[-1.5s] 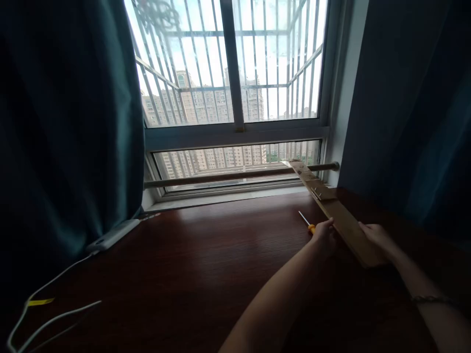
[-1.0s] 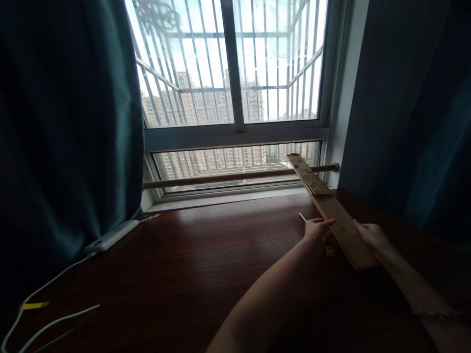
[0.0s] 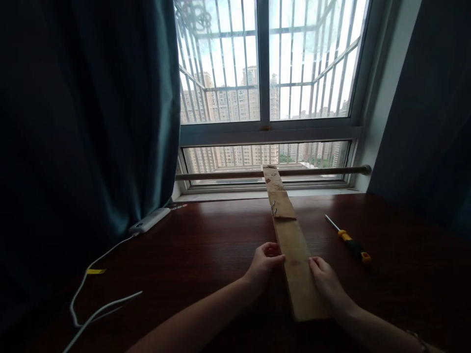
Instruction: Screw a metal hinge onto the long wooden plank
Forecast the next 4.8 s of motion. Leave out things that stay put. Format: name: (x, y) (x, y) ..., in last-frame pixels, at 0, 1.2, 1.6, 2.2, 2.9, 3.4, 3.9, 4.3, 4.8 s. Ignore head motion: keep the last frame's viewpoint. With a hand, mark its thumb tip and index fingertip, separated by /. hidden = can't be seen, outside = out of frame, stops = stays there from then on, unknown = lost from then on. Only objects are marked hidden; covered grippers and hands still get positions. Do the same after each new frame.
left hand: (287, 257)/(282, 249) (288, 260)/(284, 252) (289, 261)/(284, 252) (282, 238)/(271, 225) (282, 220)/(272, 208) (284, 226)/(284, 211) (280, 223)/(279, 210) (284, 219)/(283, 209) (283, 217)/(281, 211)

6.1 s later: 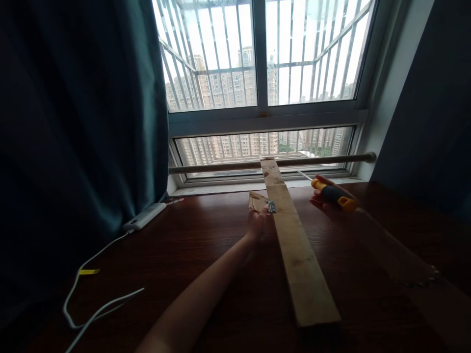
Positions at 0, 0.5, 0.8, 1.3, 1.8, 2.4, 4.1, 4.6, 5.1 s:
black and yellow screwdriver: (325, 190) (307, 167) (296, 178) (295, 179) (290, 176) (292, 178) (288, 178) stops
right hand: (324, 199)/(318, 179) (300, 160)/(306, 166) (289, 176)/(296, 179) (287, 177)/(294, 181) (287, 178)/(290, 174) (285, 178)/(294, 183) (286, 180)/(293, 177) (285, 179)/(294, 176) (281, 181)/(290, 176)

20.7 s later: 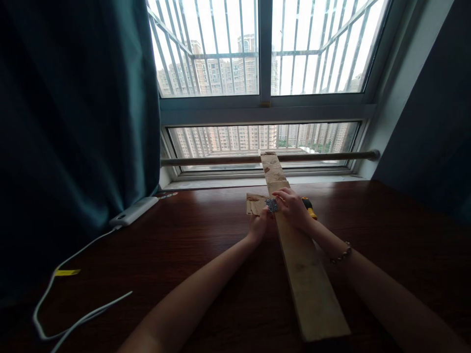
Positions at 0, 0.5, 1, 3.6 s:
right hand: (278, 198)/(271, 196) (274, 202)/(270, 201) (268, 207)/(271, 208) unknown

